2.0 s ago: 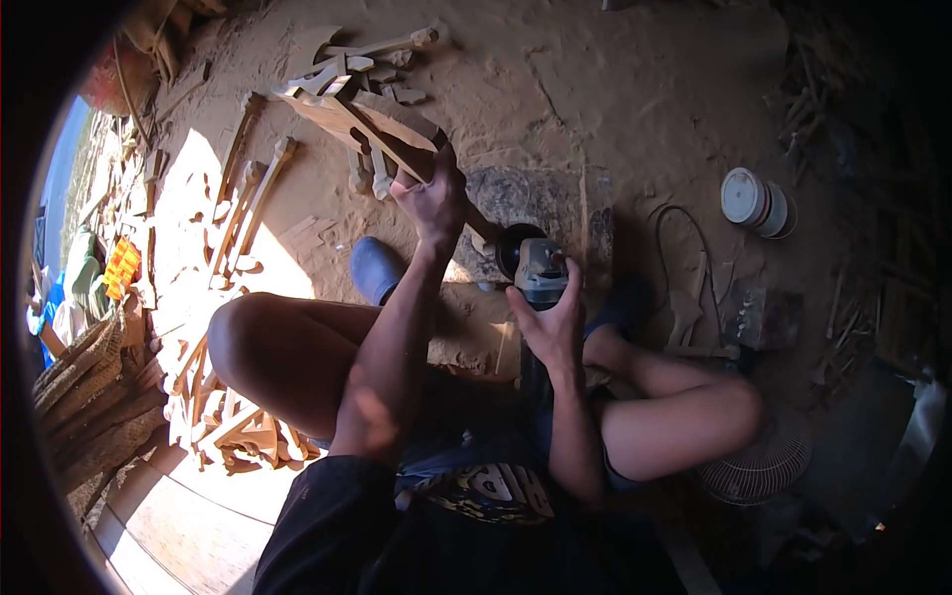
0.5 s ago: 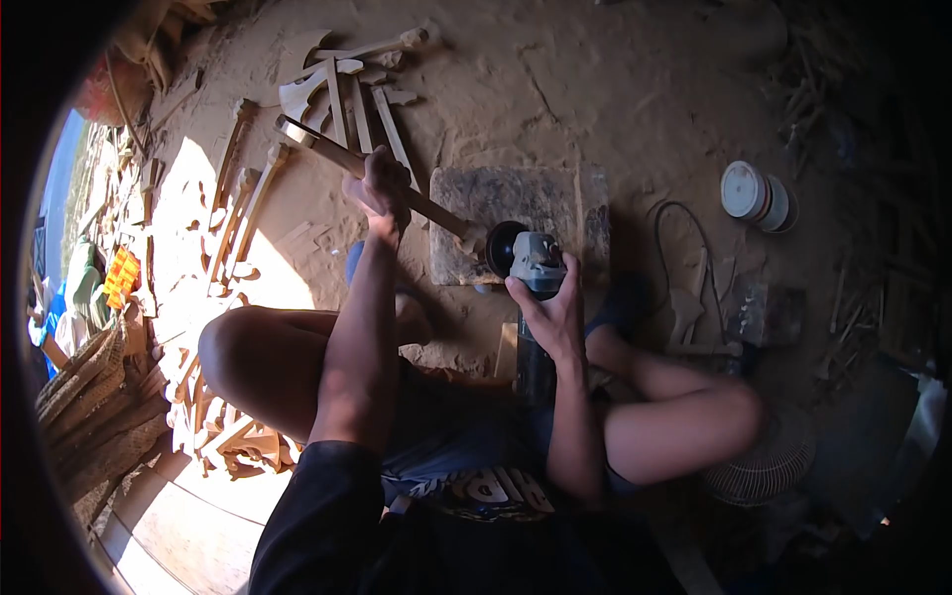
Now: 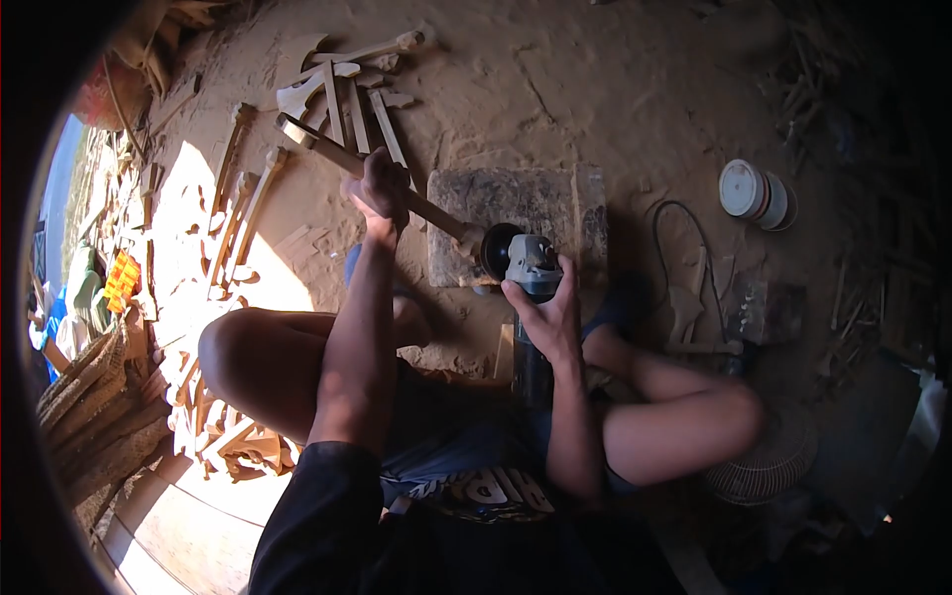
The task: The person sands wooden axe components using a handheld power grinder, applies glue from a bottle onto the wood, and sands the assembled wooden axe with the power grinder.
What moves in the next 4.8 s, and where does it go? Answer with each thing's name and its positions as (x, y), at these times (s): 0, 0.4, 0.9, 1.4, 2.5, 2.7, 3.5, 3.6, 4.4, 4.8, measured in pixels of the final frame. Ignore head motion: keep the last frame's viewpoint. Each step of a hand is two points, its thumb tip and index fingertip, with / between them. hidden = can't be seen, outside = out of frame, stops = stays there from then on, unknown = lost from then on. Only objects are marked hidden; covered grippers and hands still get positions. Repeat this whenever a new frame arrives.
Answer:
carved wooden axe: (372, 176) (369, 180) (367, 175) (360, 212) (363, 217) (366, 218) (370, 228) (371, 226) (366, 219) (368, 218)
handheld angle grinder: (533, 286) (535, 285) (516, 292) (534, 288) (505, 287) (518, 286) (515, 276) (517, 273) (490, 292) (493, 292)
left hand: (385, 153)/(391, 167) (379, 151)/(381, 172) (379, 146)/(381, 165) (349, 180)/(356, 190) (350, 192)/(360, 194) (349, 193)/(359, 195) (351, 202)/(356, 207) (350, 202)/(356, 205) stops
right hand: (508, 285)/(559, 254) (506, 291)/(560, 260) (489, 298)/(545, 254) (506, 296)/(563, 258) (479, 299)/(529, 250) (486, 297)/(546, 256) (488, 280)/(538, 240) (488, 278)/(540, 239) (466, 304)/(509, 246) (469, 302)/(513, 245)

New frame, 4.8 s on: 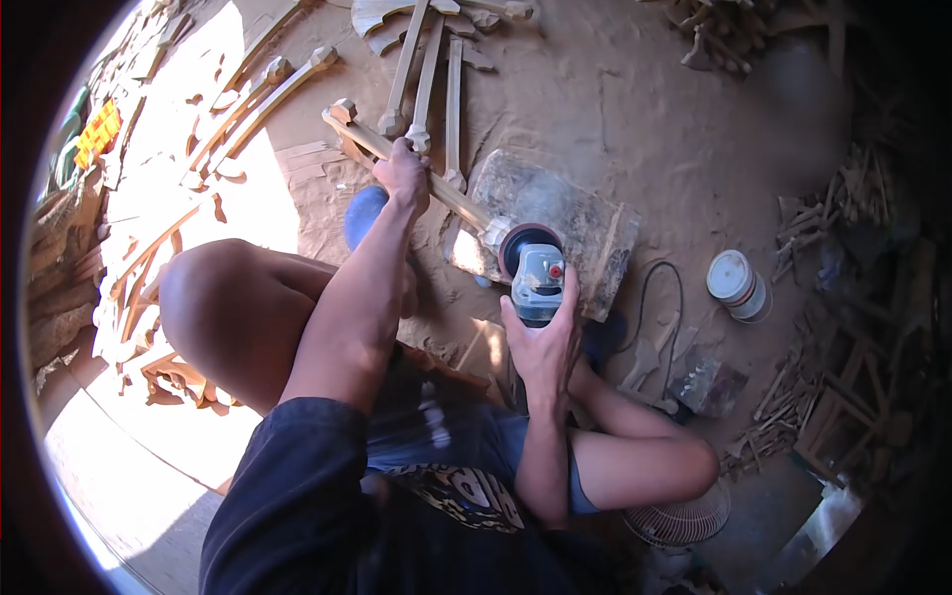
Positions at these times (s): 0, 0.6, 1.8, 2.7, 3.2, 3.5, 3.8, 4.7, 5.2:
carved wooden axe: (409, 165) (424, 146) (412, 145) (384, 132) (431, 138) (423, 144) (434, 151) (422, 154) (416, 134)
handheld angle grinder: (537, 302) (582, 320) (555, 323) (615, 344) (608, 367) (599, 364) (592, 356) (576, 364) (599, 368)
left hand: (407, 138)/(410, 145) (435, 132)/(440, 140) (432, 134)/(429, 147) (429, 145)/(424, 147) (464, 124)/(450, 142) (452, 121)/(454, 136) (464, 133)/(473, 143) (463, 138)/(473, 135) (457, 122)/(456, 136)
right hand: (509, 302)/(573, 265) (553, 313)/(614, 299) (526, 322)/(581, 254) (602, 343)/(658, 297) (570, 372)/(652, 312) (554, 365)/(657, 310) (541, 361)/(650, 296) (518, 362)/(644, 309) (557, 376)/(652, 305)

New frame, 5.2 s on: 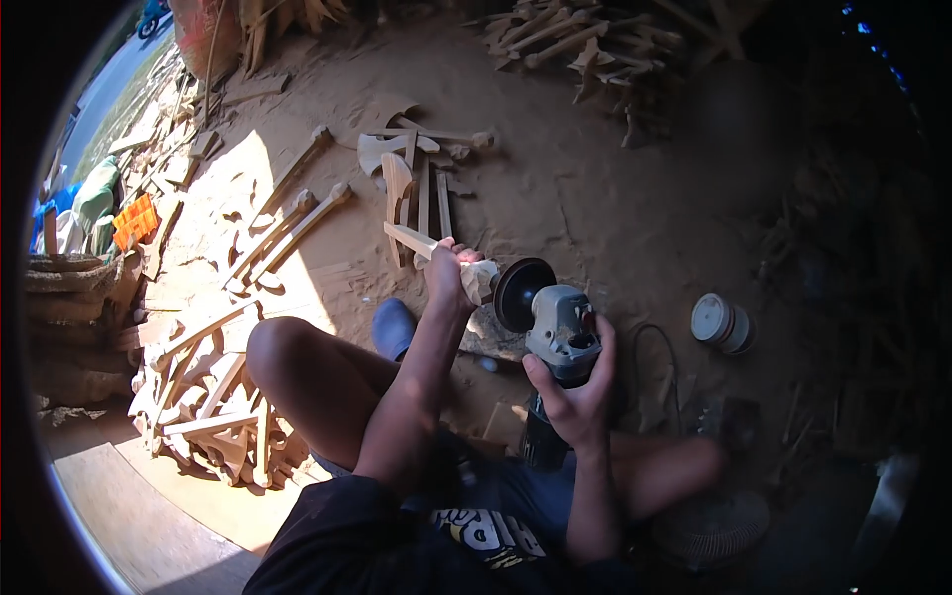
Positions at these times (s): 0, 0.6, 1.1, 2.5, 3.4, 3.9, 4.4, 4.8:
carved wooden axe: (425, 247) (422, 229) (417, 212) (426, 192) (424, 206) (448, 230) (442, 236) (437, 230)
handheld angle grinder: (558, 356) (558, 357) (572, 361) (569, 364) (591, 368) (578, 363) stops
left hand: (451, 236)/(451, 246) (448, 223)/(449, 235) (446, 215)/(446, 228) (456, 204)/(451, 225) (444, 205)/(441, 226) (467, 228)/(452, 246) stops
right hand: (529, 361)/(584, 312) (530, 364)/(580, 311) (543, 370)/(595, 314) (538, 374)/(592, 321) (563, 370)/(619, 328) (544, 373)/(606, 320) (530, 368)/(598, 315) (536, 367)/(604, 318)

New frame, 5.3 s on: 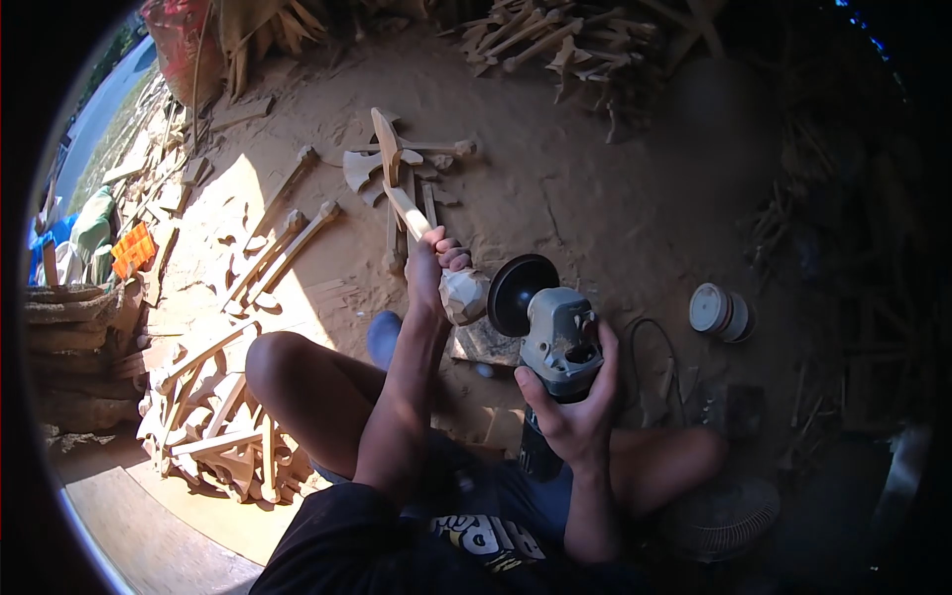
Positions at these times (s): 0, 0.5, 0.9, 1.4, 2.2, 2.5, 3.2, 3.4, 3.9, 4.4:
carved wooden axe: (416, 222) (414, 221) (416, 223) (414, 227) (408, 236) (408, 235) (393, 219) (375, 192) (401, 238) (418, 260)
handheld angle grinder: (559, 361) (561, 363) (563, 365) (564, 367) (534, 371) (541, 370) (582, 365) (606, 357) (577, 367) (549, 363)
left hand: (438, 224)/(433, 242) (440, 224)/(436, 237) (445, 226)/(442, 240) (441, 225)/(435, 236) (440, 235)/(435, 247) (442, 236)/(439, 246) (423, 220)/(419, 235) (434, 220)/(431, 227) (433, 239)/(433, 252) (443, 257)/(449, 266)
right hand: (522, 375)/(586, 317) (528, 375)/(588, 315) (528, 374)/(593, 317) (525, 382)/(596, 323) (493, 385)/(566, 322) (499, 386)/(571, 323) (545, 369)/(616, 321) (583, 352)/(646, 318) (562, 359)/(604, 337) (533, 353)/(572, 336)

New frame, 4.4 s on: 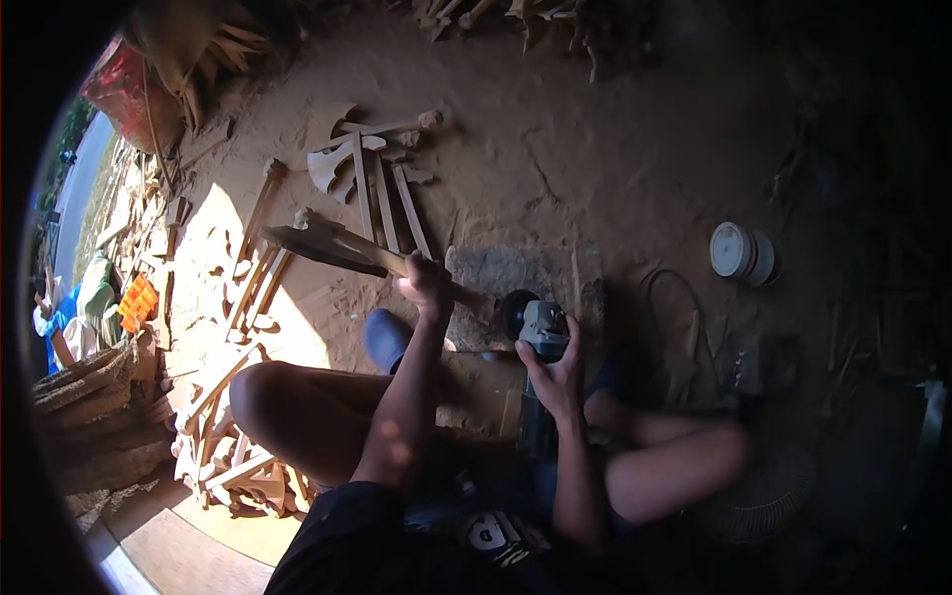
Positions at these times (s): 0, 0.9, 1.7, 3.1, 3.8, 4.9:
carved wooden axe: (384, 260) (387, 255) (396, 248) (433, 248) (433, 257) (384, 253)
handheld angle grinder: (543, 353) (536, 349) (525, 345) (532, 349) (544, 347) (533, 335)
left hand: (410, 251)/(420, 258) (418, 246)/(423, 260) (430, 243)/(431, 252) (455, 243)/(453, 256) (455, 245)/(458, 258) (409, 245)/(415, 251)
right hand: (521, 345)/(567, 316) (512, 345)/(564, 312) (498, 347)/(548, 315) (505, 350)/(557, 316) (517, 347)/(569, 317) (508, 343)/(555, 303)

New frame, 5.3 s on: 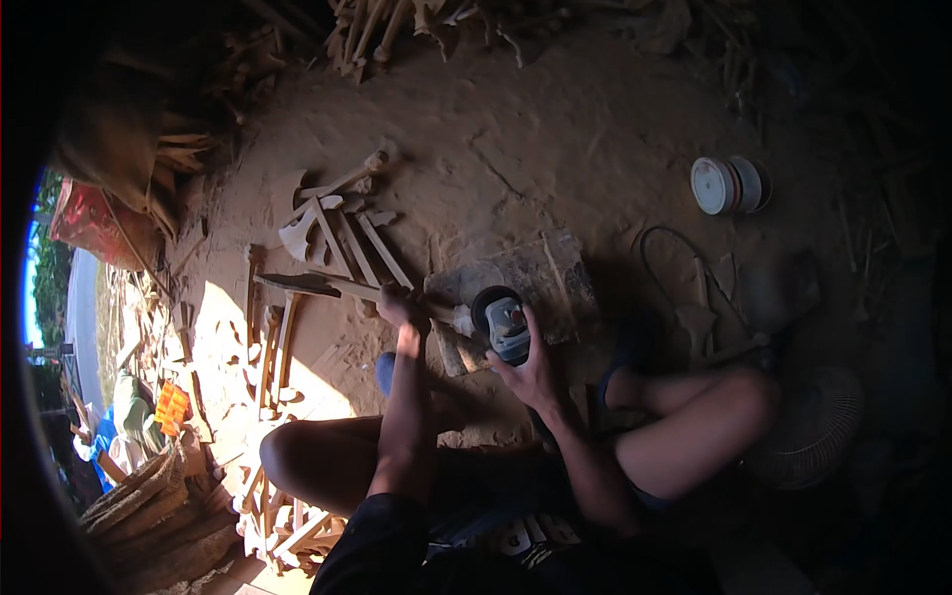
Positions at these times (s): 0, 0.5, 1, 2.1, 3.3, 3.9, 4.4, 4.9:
carved wooden axe: (367, 293) (364, 285) (371, 283) (306, 268) (255, 280) (283, 244) (273, 226) (258, 242)
handheld angle grinder: (512, 341) (512, 340) (555, 330) (576, 346) (501, 315) stops
left hand: (386, 283)/(395, 285) (389, 275)/(396, 281) (394, 273)/(395, 288) (340, 259)/(350, 267) (248, 257)/(256, 275) (294, 226)/(293, 243) (300, 212)/(303, 223) (273, 218)/(281, 225)
right hand: (491, 357)/(527, 304) (493, 354)/(530, 301) (527, 331)/(577, 295) (574, 333)/(587, 300) (613, 236)/(614, 234) (595, 231)/(596, 234) (400, 301)/(374, 291) (352, 368)/(326, 313)

